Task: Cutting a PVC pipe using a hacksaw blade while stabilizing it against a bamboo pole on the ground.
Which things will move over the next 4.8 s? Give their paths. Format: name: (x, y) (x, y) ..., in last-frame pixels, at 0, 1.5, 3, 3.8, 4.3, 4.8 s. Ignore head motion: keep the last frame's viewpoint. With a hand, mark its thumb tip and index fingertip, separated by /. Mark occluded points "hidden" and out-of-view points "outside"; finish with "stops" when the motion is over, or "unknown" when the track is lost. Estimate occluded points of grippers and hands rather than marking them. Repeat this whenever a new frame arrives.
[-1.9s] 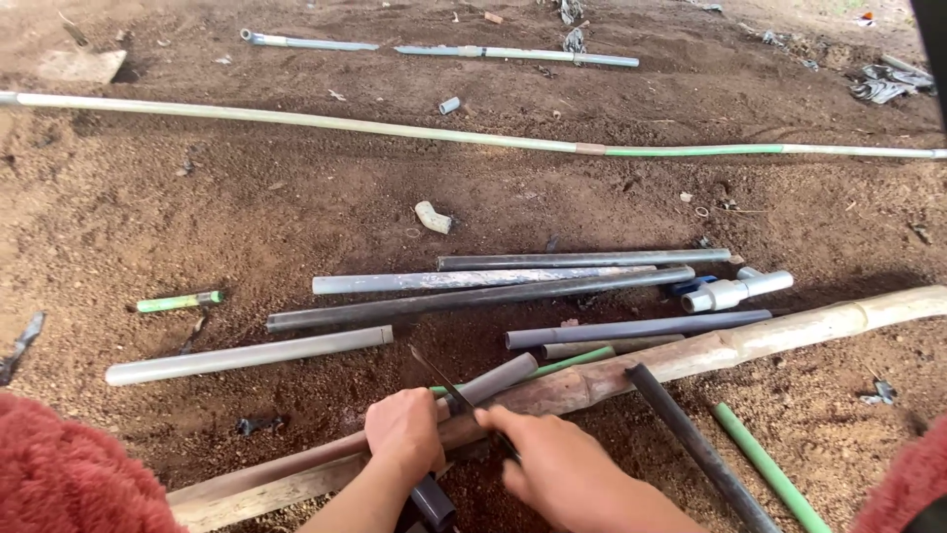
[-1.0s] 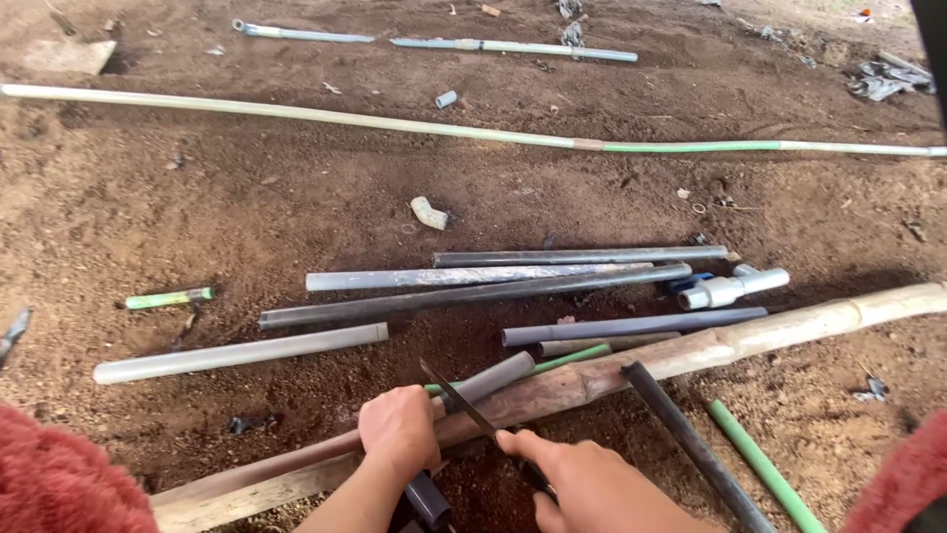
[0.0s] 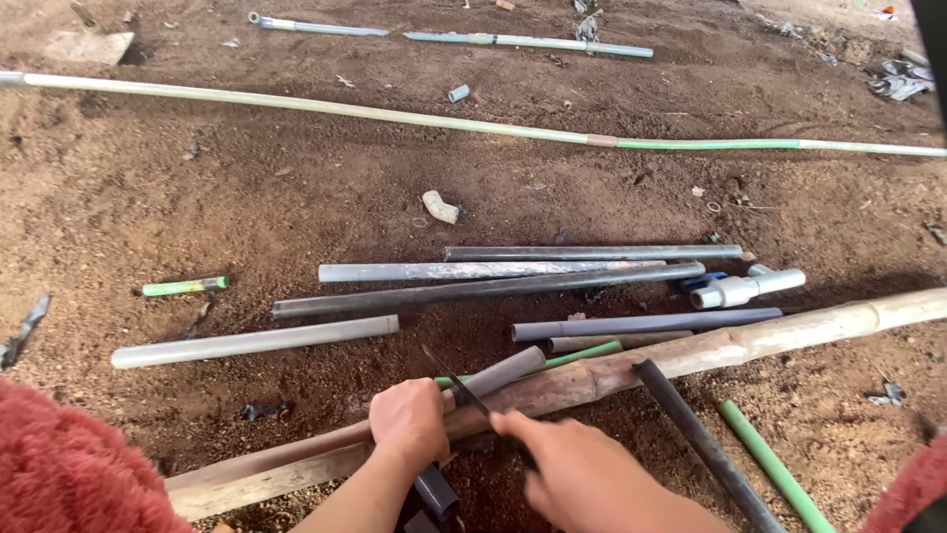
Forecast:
hacksaw blade with dark handle: (472, 398) (456, 386) (473, 414) (473, 413) (474, 403) (474, 403)
right hand: (542, 477)/(491, 427) (517, 454)/(475, 411) (543, 515)/(495, 448) (540, 532)/(489, 451) (548, 512)/(493, 445) (538, 513)/(490, 448)

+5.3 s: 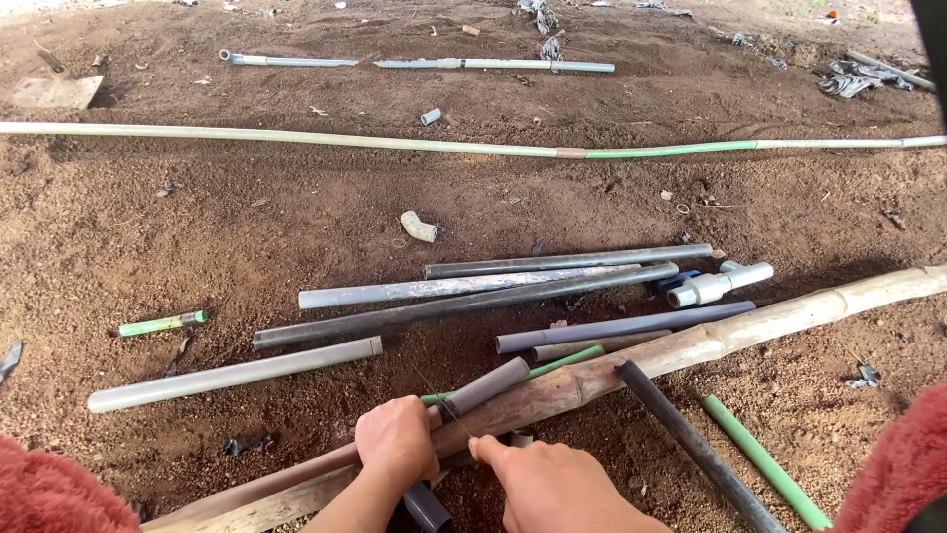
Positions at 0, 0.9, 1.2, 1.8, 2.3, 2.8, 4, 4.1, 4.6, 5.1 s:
hacksaw blade with dark handle: (453, 416) (448, 408) (451, 411) (445, 405) (450, 413) (457, 414) (447, 407) (441, 401) (443, 403) (459, 416)
right hand: (526, 508)/(476, 454) (515, 475)/(471, 436) (523, 482)/(475, 442) (508, 468)/(469, 437) (516, 483)/(471, 441) (525, 493)/(479, 445) (510, 475)/(469, 437) (500, 460)/(462, 429) (510, 472)/(469, 433) (519, 486)/(484, 439)

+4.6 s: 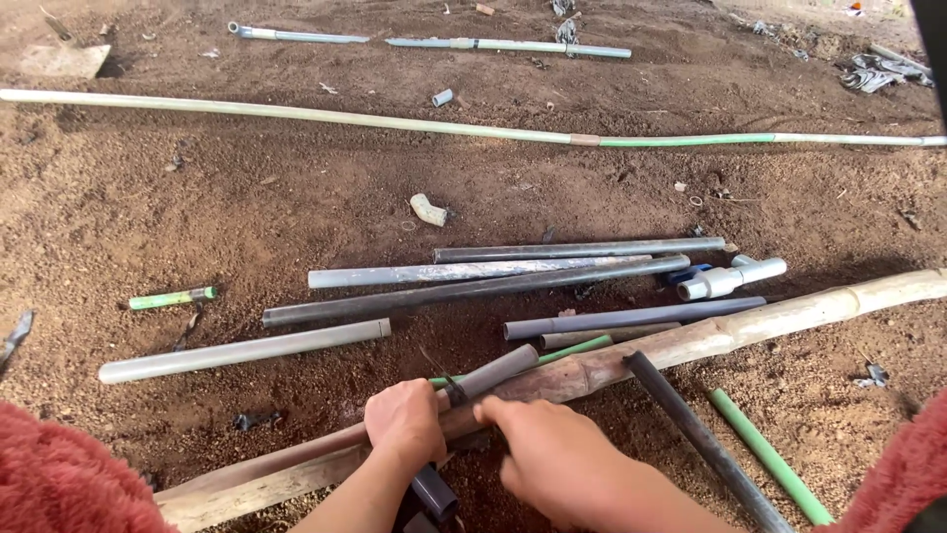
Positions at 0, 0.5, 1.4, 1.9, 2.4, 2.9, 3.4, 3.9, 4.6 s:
hacksaw blade with dark handle: (457, 389) (472, 404) (469, 404) (467, 403) (466, 399) (460, 397) (458, 394) (452, 392) (461, 398)
right hand: (524, 461)/(482, 420) (532, 475)/(496, 427) (545, 484)/(497, 431) (534, 476)/(489, 427) (536, 469)/(490, 428) (529, 463)/(482, 422) (521, 464)/(477, 427) (510, 455)/(470, 425) (526, 470)/(486, 430)

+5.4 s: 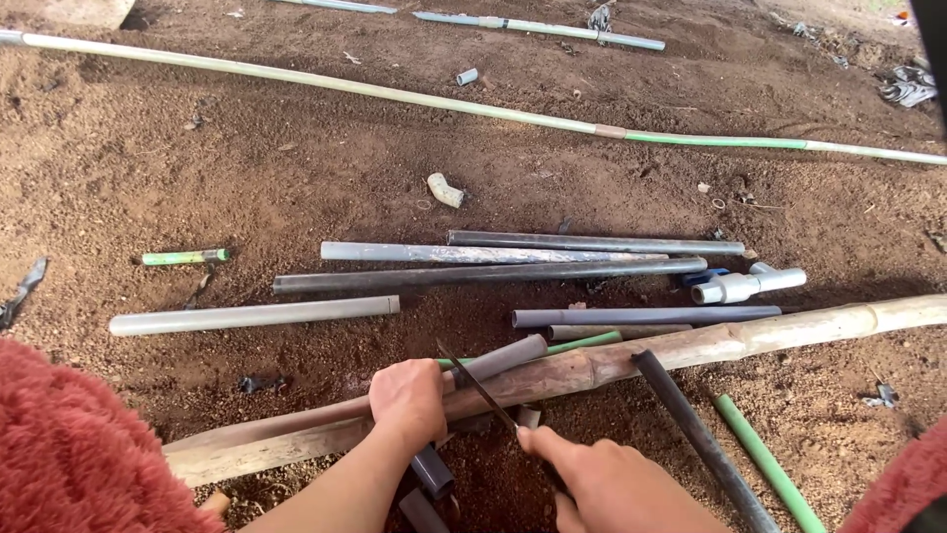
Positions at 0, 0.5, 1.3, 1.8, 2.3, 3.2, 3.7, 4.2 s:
hacksaw blade with dark handle: (487, 397) (479, 394) (474, 384) (481, 389) (465, 379) (483, 396) (478, 387) (473, 382)
left hand: (434, 437)/(433, 409) (435, 437)/(435, 406) (436, 441)/(433, 408) (433, 440)/(432, 406) (431, 414)/(434, 406) (434, 437)/(439, 412) stops
right hand: (571, 497)/(516, 442) (564, 485)/(507, 433) (552, 468)/(502, 421) (570, 484)/(512, 428) (530, 445)/(489, 407) (538, 530)/(506, 441) (526, 471)/(497, 430) (530, 469)/(491, 424)

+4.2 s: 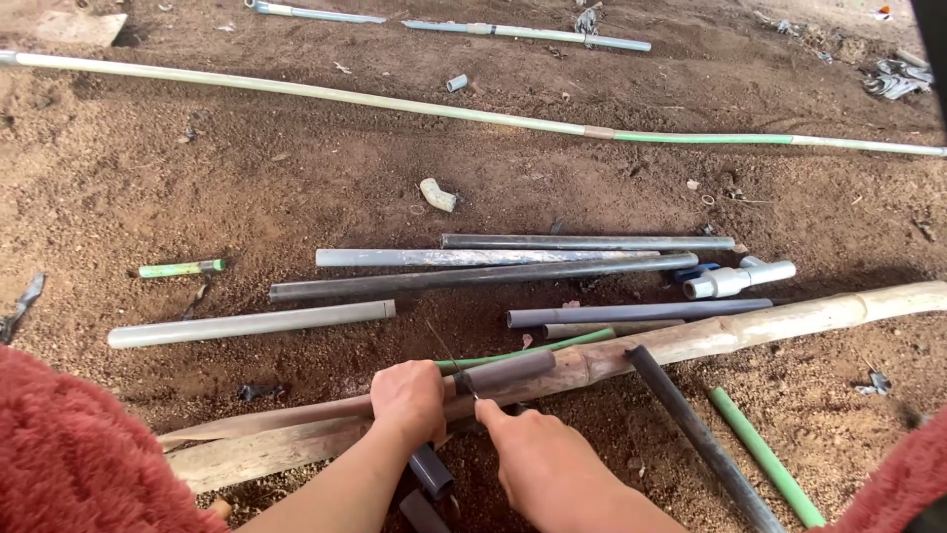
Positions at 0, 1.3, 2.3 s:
hacksaw blade with dark handle: (468, 381) (475, 394) (486, 408)
long gray-brown PVC pipe: (357, 406) (343, 406) (293, 429)
left hand: (432, 438)/(434, 412) (374, 415)/(344, 411) (410, 406)/(405, 389)
right hand: (524, 464)/(486, 421) outside/(495, 422) (525, 506)/(515, 415)

